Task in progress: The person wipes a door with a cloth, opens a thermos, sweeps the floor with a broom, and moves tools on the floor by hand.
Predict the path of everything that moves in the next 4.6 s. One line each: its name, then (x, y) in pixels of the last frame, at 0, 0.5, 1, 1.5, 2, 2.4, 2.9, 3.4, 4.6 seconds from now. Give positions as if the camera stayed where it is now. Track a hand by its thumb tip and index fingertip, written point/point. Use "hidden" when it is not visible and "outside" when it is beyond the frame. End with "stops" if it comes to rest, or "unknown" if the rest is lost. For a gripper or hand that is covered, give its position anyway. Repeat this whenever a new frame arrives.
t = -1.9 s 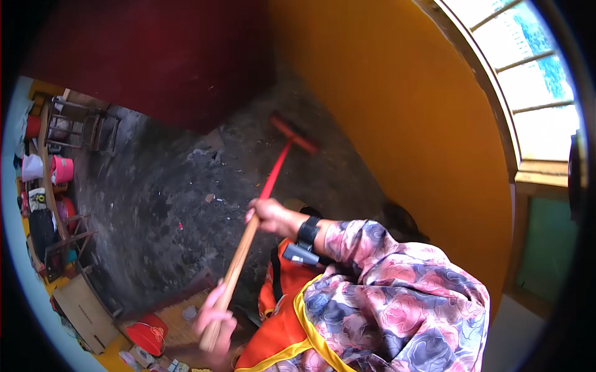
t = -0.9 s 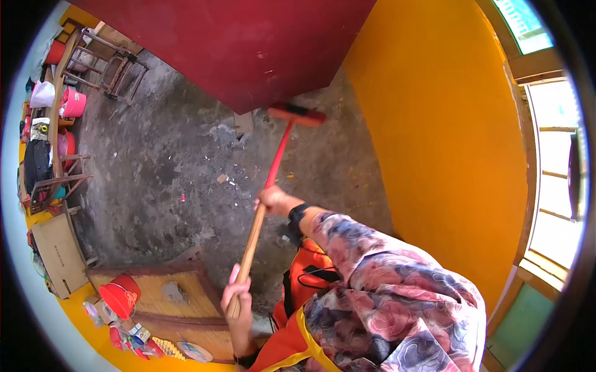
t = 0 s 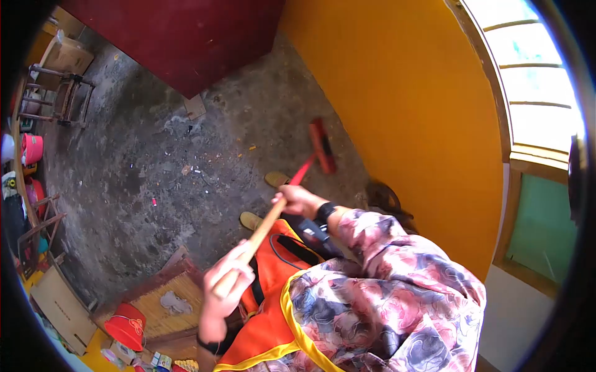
red broom with wooden handle: (287, 193) (183, 223) (150, 234) (147, 243) (127, 260) (124, 265) (146, 191) (217, 275) (289, 318)
left hand: (251, 275)/(246, 271) (163, 357)/(156, 348) (152, 346)/(152, 346) (104, 320)/(105, 318) (122, 361)/(123, 367) (150, 352)/(138, 346) (256, 287)/(247, 277) (278, 296)/(273, 290) (354, 288)/(353, 283)
right hand: (278, 189)/(277, 190) (177, 225)/(178, 227) (151, 245)/(153, 244) (154, 237)/(155, 235) (136, 256)/(138, 255) (143, 247)/(147, 248) (145, 186)/(147, 191) (223, 274)/(222, 270) (274, 321)/(275, 311)

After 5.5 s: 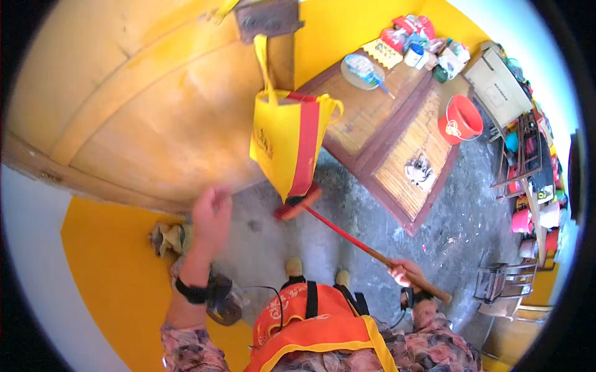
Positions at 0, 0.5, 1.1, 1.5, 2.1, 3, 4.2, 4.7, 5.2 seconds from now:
red broom with wooden handle: (368, 250) (408, 288) (426, 278) (421, 276) (414, 288) (404, 305) (389, 344) (363, 357) outside
yellow tote bag with red stripe: (291, 141) (291, 141) (291, 141) (291, 141) (251, 320) (262, 355) (274, 343) (266, 341) (229, 338)
yellow wooden door with metal lock: (149, 107) (138, 58) (147, 135) (237, 352) outside hidden hidden hidden hidden
left hand: (227, 199)/(227, 191) (240, 8)/outside (289, 169)/(225, 90) outside/(206, 369) outside outside outside outside unknown
right hand: (393, 262)/(392, 267) (422, 302)/(417, 305) (440, 284)/(438, 290) (440, 282)/(438, 288) (432, 288)/(431, 294) (413, 306)/(405, 305) (386, 341)/(385, 338) (361, 342)/(360, 340) outside

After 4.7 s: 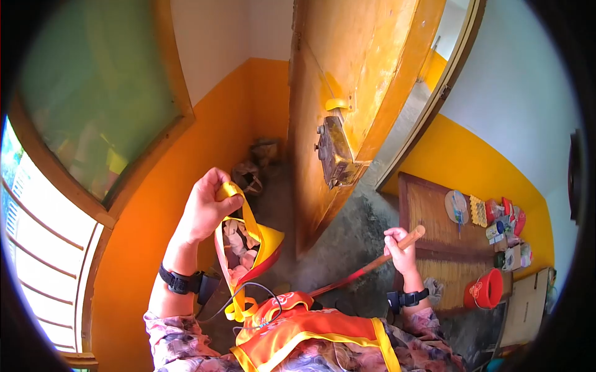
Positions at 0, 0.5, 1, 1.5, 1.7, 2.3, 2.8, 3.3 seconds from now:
red broom with wooden handle: (359, 273) (306, 279) (314, 272) (318, 272) (321, 270) (377, 293) outside hidden
yellow tote bag with red stripe: (246, 251) (240, 214) (238, 199) (236, 220) (263, 239) (307, 261) (352, 311) (442, 325)
left hand: (242, 198)/(231, 187) (229, 93)/(216, 97) (187, 50)/(187, 58) (187, 93)/(185, 115) (267, 213)/(265, 216) (317, 246)/(314, 253) (383, 308)/(380, 311) (468, 321)/(468, 318)
right hand: (388, 237)/(387, 236) (308, 277)/(299, 255) (306, 274)/(301, 239) (325, 272)/(320, 269) (300, 255)/(294, 247) (392, 280)/(391, 280) unknown

